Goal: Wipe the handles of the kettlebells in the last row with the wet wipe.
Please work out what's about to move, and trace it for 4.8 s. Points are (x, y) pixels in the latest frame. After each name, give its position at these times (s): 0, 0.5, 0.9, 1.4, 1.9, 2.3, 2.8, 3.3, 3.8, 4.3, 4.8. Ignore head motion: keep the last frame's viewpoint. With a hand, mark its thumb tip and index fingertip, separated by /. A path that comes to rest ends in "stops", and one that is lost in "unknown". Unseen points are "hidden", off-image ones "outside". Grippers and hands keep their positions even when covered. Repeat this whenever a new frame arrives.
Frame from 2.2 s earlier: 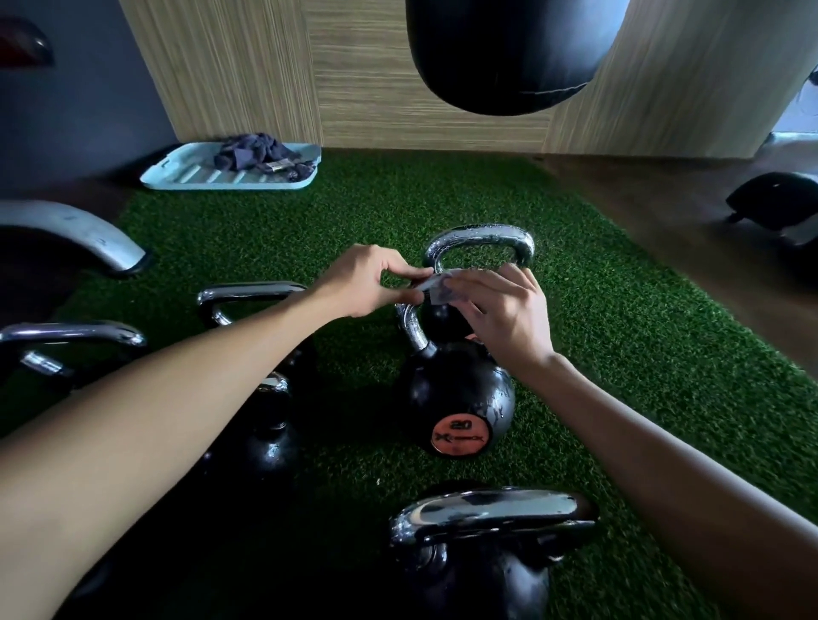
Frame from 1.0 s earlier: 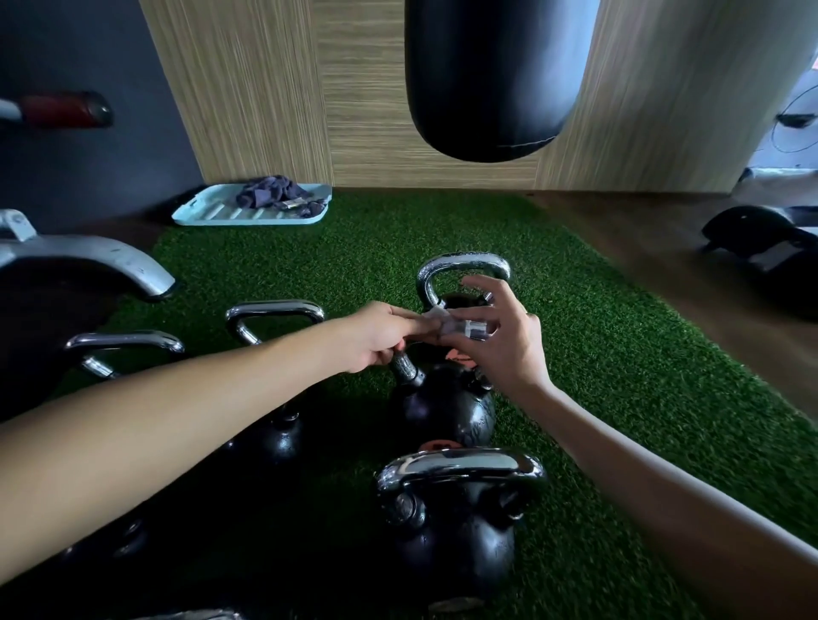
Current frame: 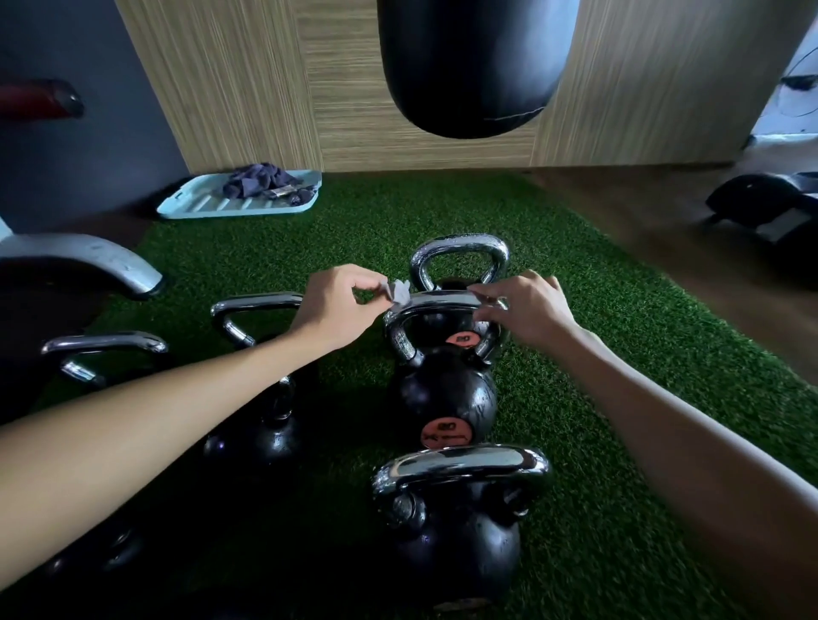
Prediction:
white wet wipe: (399, 293) (418, 303) (408, 323) (417, 337) (399, 333) (450, 308) (497, 269) (530, 323) (517, 310) (509, 305) (439, 315)
black kettlebell with chrome handle: (442, 382) (445, 366) (444, 366) (445, 365) (446, 383) (454, 392) (453, 384) (450, 383) (443, 377) (444, 379) (425, 386)
left hand: (394, 298)/(390, 291) (410, 301)/(420, 294) (403, 315)/(407, 318) (404, 330)/(410, 334) (376, 331)/(397, 313) (430, 307)/(434, 275) (418, 343)/(427, 287) (413, 329)/(434, 306) (400, 296)/(424, 282) (453, 313)/(422, 306) (393, 351)/(358, 301)
right hand: (473, 309)/(472, 281) (470, 294)/(469, 271) (465, 297)/(467, 271) (471, 296)/(472, 269) (473, 317)/(473, 287) (473, 312)/(458, 283) (506, 284)/(507, 269) (539, 336)/(535, 331) (521, 315)/(521, 319) (518, 311)/(520, 322) (443, 322)/(452, 321)

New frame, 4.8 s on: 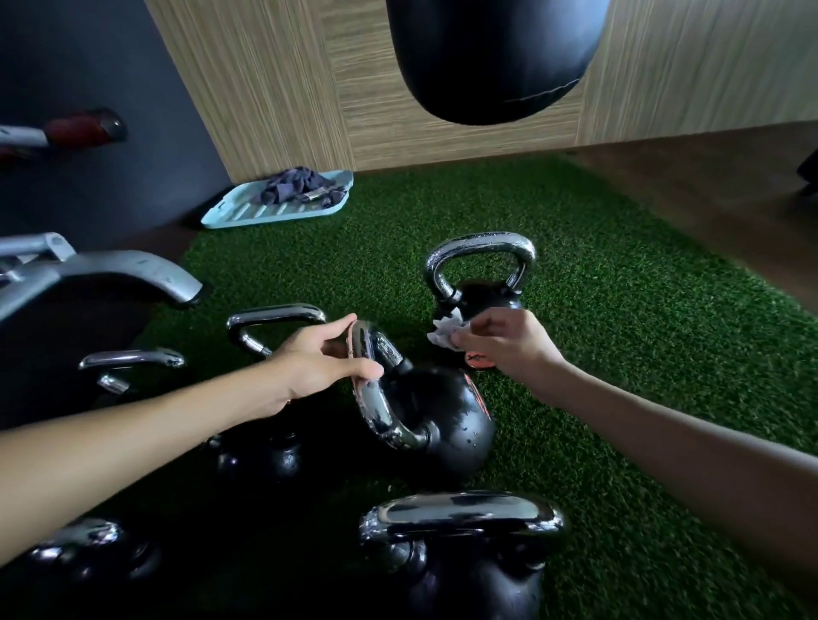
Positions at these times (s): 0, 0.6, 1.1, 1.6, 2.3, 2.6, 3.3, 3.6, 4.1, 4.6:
white wet wipe: (447, 330) (383, 352) (372, 339) (345, 389) (378, 449) (375, 439) (352, 435) (335, 395) (342, 351) (372, 353)
black kettlebell with chrome handle: (432, 409) (409, 418) (408, 419) (404, 433) (395, 425) (398, 425) (399, 432) (398, 426) stops
left hand: (387, 375)/(361, 315) (344, 393)/(337, 329) (340, 393)/(335, 326) (335, 401)/(330, 329) (326, 402)/(329, 331) (327, 402)/(329, 331) (320, 406)/(324, 332) (322, 405)/(324, 332) (326, 402)/(327, 332) (328, 399)/(324, 332)
right hand: (451, 338)/(462, 336) (380, 363)/(384, 343) (365, 353)/(372, 334) (343, 412)/(342, 386) (378, 456)/(371, 439) (383, 437)/(367, 420) (363, 436)/(349, 423) (338, 404)/(336, 385) (342, 366)/(351, 355) (372, 362)/(386, 357)

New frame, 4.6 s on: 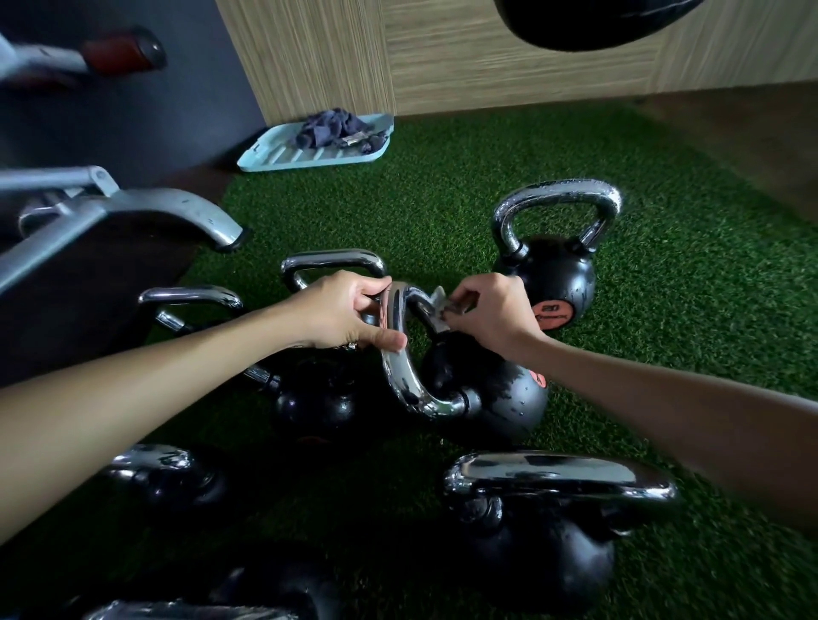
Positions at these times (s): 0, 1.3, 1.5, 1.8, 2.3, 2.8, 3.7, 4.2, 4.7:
white wet wipe: (440, 304) (611, 309) (614, 303) (617, 302) (605, 296) (599, 276) (569, 254) (575, 259) (570, 250)
black kettlebell with chrome handle: (470, 376) (529, 364) (520, 357) (502, 351) (493, 352) (491, 355) stops
left hand: (410, 347)/(390, 279) (579, 353)/(537, 299) (557, 344)/(523, 255) (472, 314)/(529, 247) (440, 300)/(518, 250) (445, 292)/(490, 241) (475, 283)/(445, 271) (486, 277)/(437, 279) (465, 297)/(468, 245)
right hand: (440, 314)/(454, 309) (614, 321)/(627, 310) (614, 315)/(629, 301) (618, 314)/(633, 302) (603, 307)/(620, 295) (598, 286)/(615, 276) (569, 269)/(583, 259) (573, 277)/(587, 268) (565, 263)/(584, 254)

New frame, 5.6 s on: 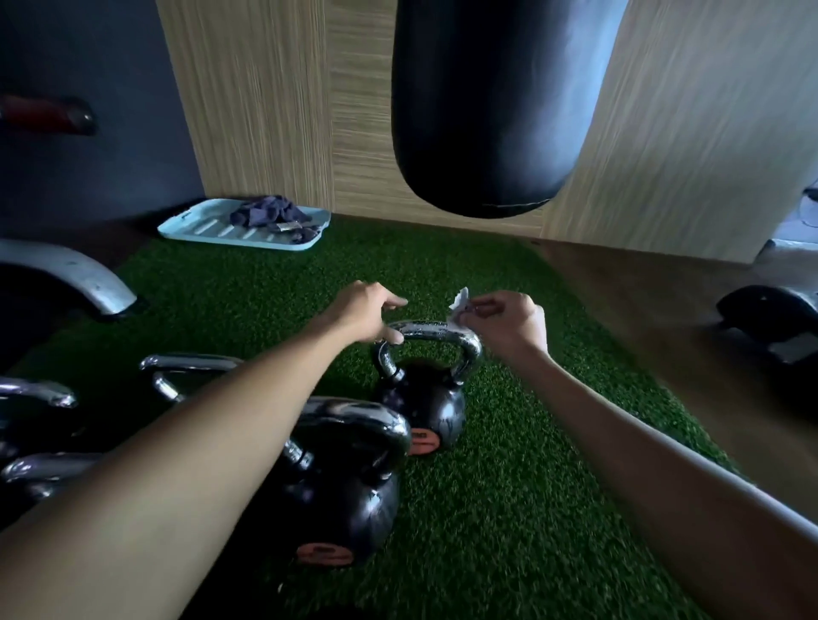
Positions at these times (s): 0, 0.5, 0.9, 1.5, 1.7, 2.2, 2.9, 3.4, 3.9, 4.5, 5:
white wet wipe: (459, 306) (443, 312) (432, 322) (430, 327) (428, 328) (430, 333) (460, 335) (439, 320) (392, 301) (431, 315) (397, 330)
black kettlebell with chrome handle: (423, 392) (421, 391) (418, 388) (413, 389) (418, 388) (408, 388) (413, 387) (427, 387) (427, 387) (439, 387) (438, 387)
left hand: (403, 342)/(406, 301) (408, 344)/(410, 316) (395, 340)/(396, 311) (383, 340)/(378, 312) (384, 342)/(377, 313) (358, 352)/(351, 322) (374, 347)/(371, 319) (424, 305)/(412, 312) (401, 314)/(392, 306) (432, 329)/(432, 310) (407, 349)/(395, 348)
right hand: (454, 318)/(465, 304) (443, 315)/(447, 302) (433, 317)/(433, 311) (428, 324)/(427, 316) (426, 324)/(425, 316) (436, 338)/(437, 328) (460, 344)/(462, 336) (444, 332)/(449, 321) (419, 338)/(424, 305) (465, 344)/(466, 316) (462, 345)/(464, 320)

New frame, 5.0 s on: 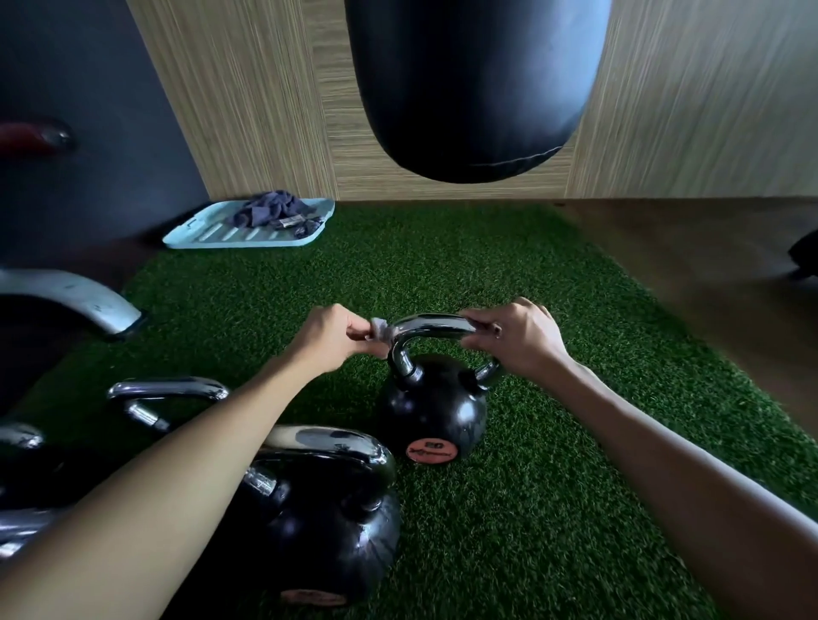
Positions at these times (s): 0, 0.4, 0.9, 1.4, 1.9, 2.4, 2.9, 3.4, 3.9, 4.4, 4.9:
white wet wipe: (378, 330) (381, 329) (396, 352) (361, 312) (462, 317) (487, 363) (469, 342) (469, 309) (454, 300) (457, 311) (443, 328)
black kettlebell with chrome handle: (435, 391) (433, 391) (444, 391) (423, 394) (423, 394) (427, 388) (423, 367) (422, 363) (423, 364) (424, 373) (423, 395)
left hand: (393, 351)/(378, 351) (396, 355)/(389, 339) (409, 377)/(396, 362) (378, 337)/(375, 300) (399, 337)/(419, 286) (417, 339)/(436, 309) (423, 300)/(434, 280) (427, 297)/(440, 279) (427, 294)/(438, 278) (429, 306)/(436, 284) (430, 302)/(428, 324)
right hand: (459, 339)/(460, 308) (459, 340)/(462, 308) (474, 343)/(477, 310) (408, 326)/(421, 302) (450, 311)/(463, 302) (480, 362)/(495, 359) (467, 339)/(484, 336) (470, 312)/(482, 300) (458, 307)/(461, 293) (460, 317)/(468, 305) (454, 341)/(459, 330)

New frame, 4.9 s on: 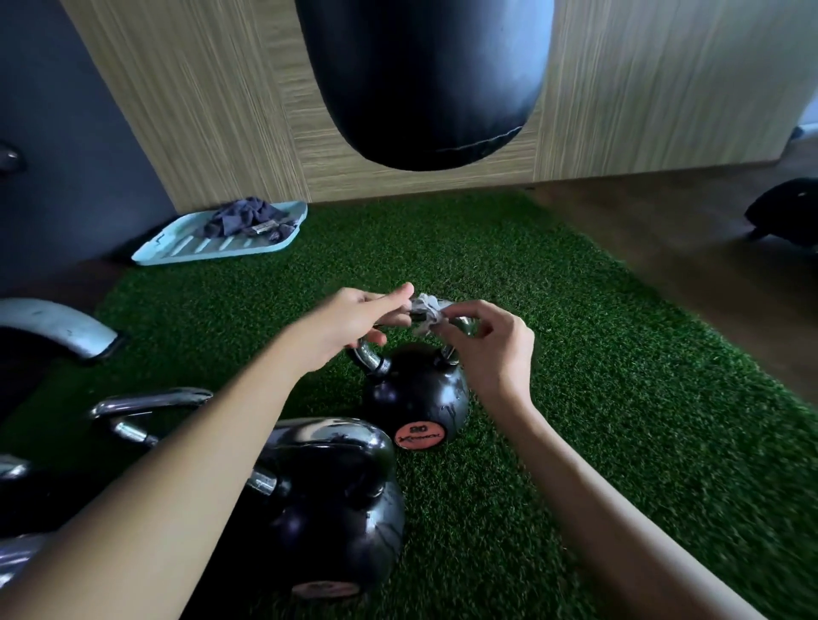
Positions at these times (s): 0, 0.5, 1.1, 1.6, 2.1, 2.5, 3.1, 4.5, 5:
white wet wipe: (427, 312) (393, 319) (415, 288) (385, 289) (377, 306) (373, 330) (377, 299) (416, 338) (443, 327)
black kettlebell with chrome handle: (414, 380) (414, 380) (418, 361) (418, 356) (419, 356) (420, 360) (425, 377) (404, 380) (407, 380)
left hand: (412, 287)/(413, 310) (395, 326)/(394, 318) (414, 292)/(412, 269) (380, 289)/(378, 273) (377, 305)/(375, 294) (372, 328)/(366, 322) (372, 306)/(361, 289) (364, 291)/(386, 287) (409, 301)/(390, 309)
right hand: (439, 324)/(443, 313) (422, 332)/(420, 302) (429, 292)/(430, 271) (431, 285)/(437, 265) (432, 288)/(436, 264) (428, 293)/(433, 267) (413, 298)/(415, 283) (421, 348)/(419, 343) (443, 335)/(442, 340)

